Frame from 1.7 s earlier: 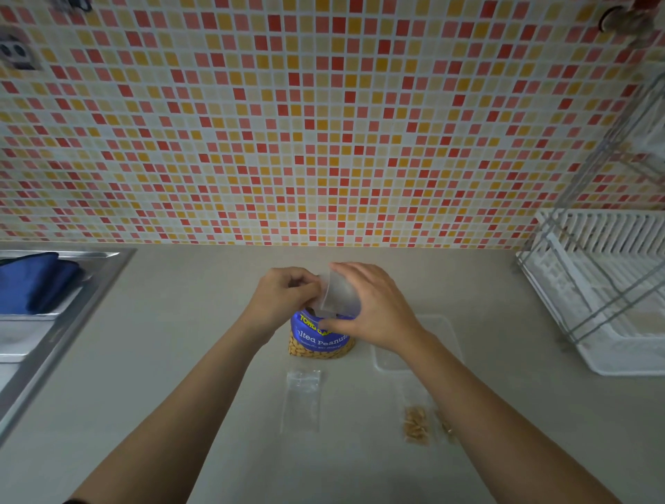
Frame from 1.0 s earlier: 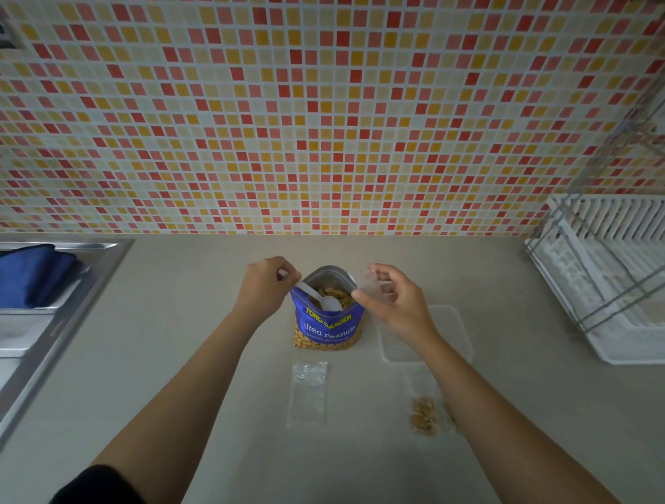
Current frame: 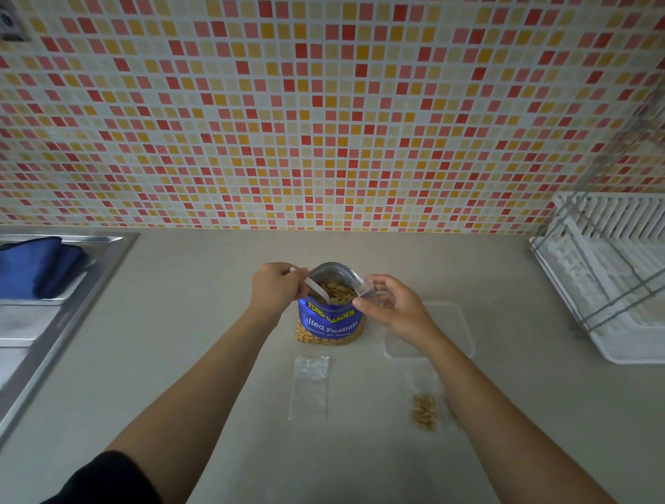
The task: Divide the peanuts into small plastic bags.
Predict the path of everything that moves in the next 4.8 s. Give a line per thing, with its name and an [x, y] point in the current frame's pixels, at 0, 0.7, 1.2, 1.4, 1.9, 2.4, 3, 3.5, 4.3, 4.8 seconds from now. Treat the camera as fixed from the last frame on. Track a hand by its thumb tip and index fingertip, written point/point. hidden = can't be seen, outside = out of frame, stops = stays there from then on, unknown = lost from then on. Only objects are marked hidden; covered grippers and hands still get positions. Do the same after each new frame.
white plastic spoon: [315, 287] [298, 270] [300, 257] [317, 252] [306, 265] [318, 286] [301, 275] [323, 240] [297, 279] [297, 279]
small clear zip bag: [371, 294] [364, 284] [349, 281] [348, 280] [367, 278] [366, 290] [368, 281] [358, 272] [397, 323] [407, 400]
left hand: [301, 266]/[308, 279] [266, 251]/[273, 256] [274, 230]/[280, 236] [304, 220]/[306, 232] [301, 235]/[298, 244] [304, 263]/[305, 278] [269, 256]/[275, 262] [305, 213]/[306, 222] [394, 349]/[388, 334] [390, 411]/[383, 393]
right hand: [354, 302]/[364, 280] [347, 298]/[359, 266] [329, 294]/[342, 267] [325, 289]/[340, 261] [349, 277]/[366, 255] [349, 292]/[363, 275] [349, 290]/[367, 262] [334, 273]/[357, 247] [380, 306]/[403, 301] [413, 383]/[413, 380]

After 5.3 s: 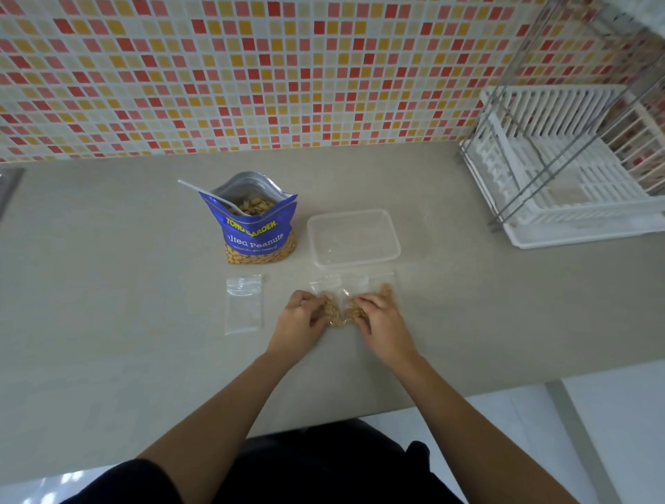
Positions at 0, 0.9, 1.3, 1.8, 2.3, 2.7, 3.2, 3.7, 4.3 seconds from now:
small clear zip bag: [244, 303] [246, 302] [248, 301] [233, 266] [262, 231] [263, 205] [260, 205] [262, 206] [254, 201]
left hand: [326, 318]/[324, 300] [232, 297]/[238, 274] [233, 291]/[237, 285] [213, 247]/[217, 262] [229, 226]/[244, 189] [235, 207]/[246, 212] [222, 196]/[232, 209] [213, 201]/[225, 212] [228, 195]/[236, 205]
right hand: [359, 318]/[356, 298] [249, 313]/[261, 278] [250, 314]/[265, 277] [251, 270]/[250, 266] [287, 231]/[295, 197] [283, 214]/[293, 200] [288, 205]/[287, 206] [303, 198]/[302, 185] [234, 221]/[238, 175]

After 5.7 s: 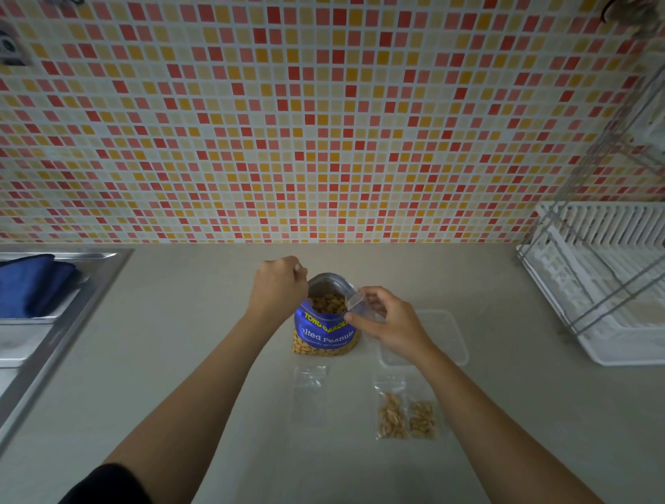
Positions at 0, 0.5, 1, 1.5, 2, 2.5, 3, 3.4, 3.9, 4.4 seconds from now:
white plastic spoon: hidden [304, 296] [313, 290] [285, 270] [320, 247] [323, 294] [313, 291] [292, 288] [318, 259] [307, 300]
small clear zip bag: [364, 306] [362, 307] [370, 299] [352, 291] [352, 284] [367, 298] [369, 299] [365, 294] [348, 288] [361, 307]
left hand: [295, 265]/[295, 274] [287, 275]/[293, 287] [282, 272]/[289, 277] [254, 256]/[260, 259] [304, 222]/[306, 227] [313, 275]/[314, 284] [282, 272]/[289, 279] [261, 272]/[268, 277] [304, 232]/[306, 241] [294, 277]/[287, 273]
right hand: [345, 317]/[357, 293] [344, 320]/[354, 296] [350, 309]/[363, 286] [337, 309]/[349, 278] [330, 287]/[343, 261] [350, 304]/[364, 282] [350, 310]/[364, 283] [346, 307]/[361, 275] [328, 297]/[344, 268] [345, 292]/[368, 282]

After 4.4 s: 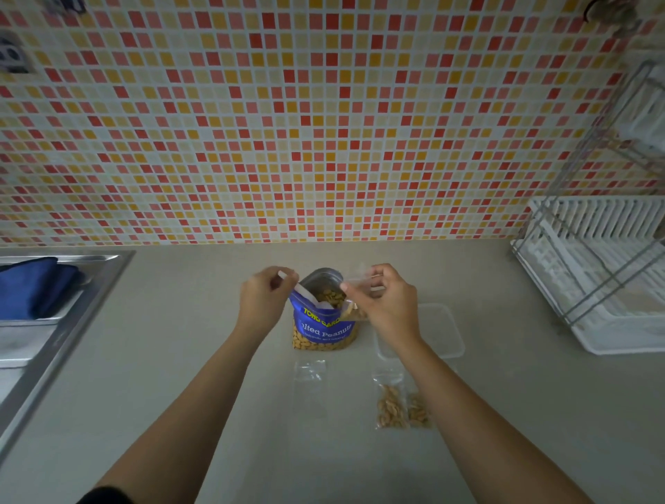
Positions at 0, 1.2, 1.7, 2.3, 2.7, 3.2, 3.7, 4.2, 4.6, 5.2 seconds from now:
white plastic spoon: [306, 293] [290, 291] [290, 291] [290, 291] [290, 291] [290, 291] [304, 290] [315, 289] stops
small clear zip bag: [357, 297] [359, 405] stops
small clear zip bag: [310, 388] [310, 388] [311, 379] [304, 352] [331, 330] [355, 321] [350, 305] [359, 294] [361, 296] [364, 297]
left hand: [293, 273]/[286, 269] [354, 414]/[348, 385] [296, 379]/[302, 356] [294, 352]/[299, 354] [314, 322]/[327, 314] [323, 310]/[326, 285] [321, 294]/[312, 264] [302, 264]/[283, 252] [316, 269]/[314, 273] [295, 268]/[305, 281]
right hand: [342, 286]/[365, 276] [389, 412]/[384, 390] [316, 382]/[322, 360] [317, 355]/[318, 347] [348, 332]/[341, 319] [366, 331]/[376, 293] [331, 332]/[346, 272] [336, 306]/[347, 272] [346, 304]/[354, 285] [347, 307]/[354, 288]

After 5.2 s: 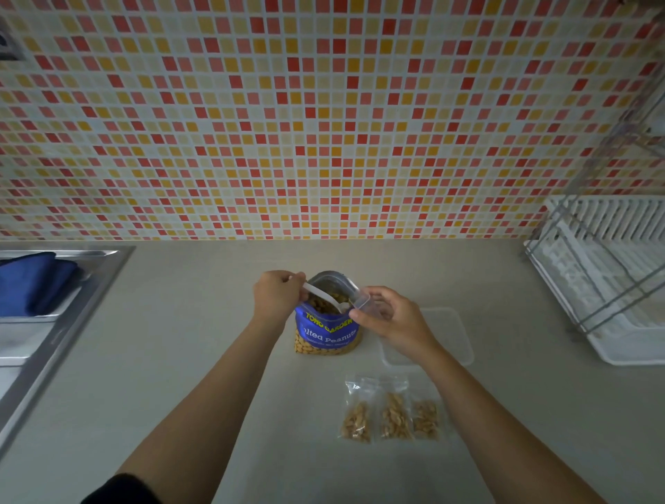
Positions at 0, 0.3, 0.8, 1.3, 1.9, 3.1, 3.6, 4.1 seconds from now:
white plastic spoon: [322, 295] [318, 292] [295, 271] [306, 234] [309, 286] [314, 292] [300, 290] [300, 288]
small clear zip bag: [370, 304] [376, 299] [357, 294] [357, 282] [366, 301] [372, 304] [368, 295] [364, 295]
left hand: [297, 270]/[308, 285] [280, 271]/[291, 280] [253, 246]/[261, 252] [289, 209]/[290, 213] [293, 261]/[291, 278] [280, 271]/[289, 281] [263, 269]/[272, 276] [261, 274]/[270, 279]
right hand: [351, 314]/[359, 293] [356, 310]/[367, 284] [335, 305]/[352, 274] [332, 281]/[347, 261] [348, 306]/[360, 288] [352, 307]/[364, 288] [346, 303]/[363, 271] [343, 307]/[360, 275]

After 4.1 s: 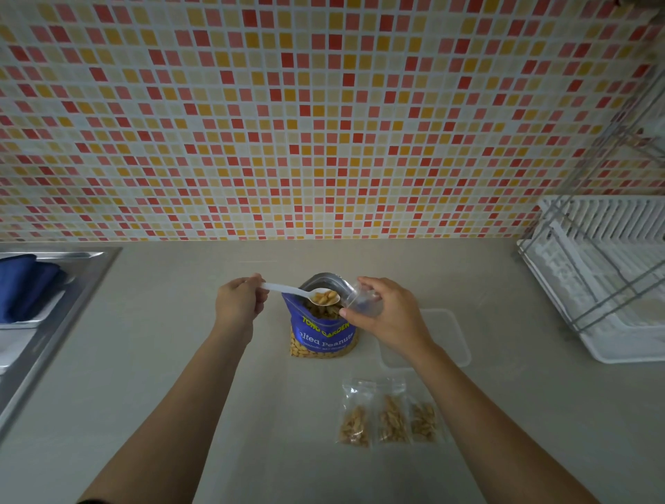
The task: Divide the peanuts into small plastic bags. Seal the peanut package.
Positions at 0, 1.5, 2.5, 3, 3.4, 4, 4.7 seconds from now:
white plastic spoon: [296, 291] [295, 297] [295, 297] [302, 299] [249, 318] [265, 353] [262, 365]
small clear zip bag: [363, 298] [346, 333] [327, 414] stops
left hand: [256, 277]/[265, 282] [340, 372]/[338, 362] [328, 418]/[325, 391] [287, 273]/[282, 288] [238, 327]/[244, 321] [267, 388]/[266, 379] [275, 297]/[282, 292]
right hand: [341, 311]/[358, 278] [334, 331]/[354, 321] [358, 415]/[351, 394] [361, 312]/[359, 286] [364, 310]/[355, 288] [361, 313]/[357, 289] [364, 311]/[362, 308]

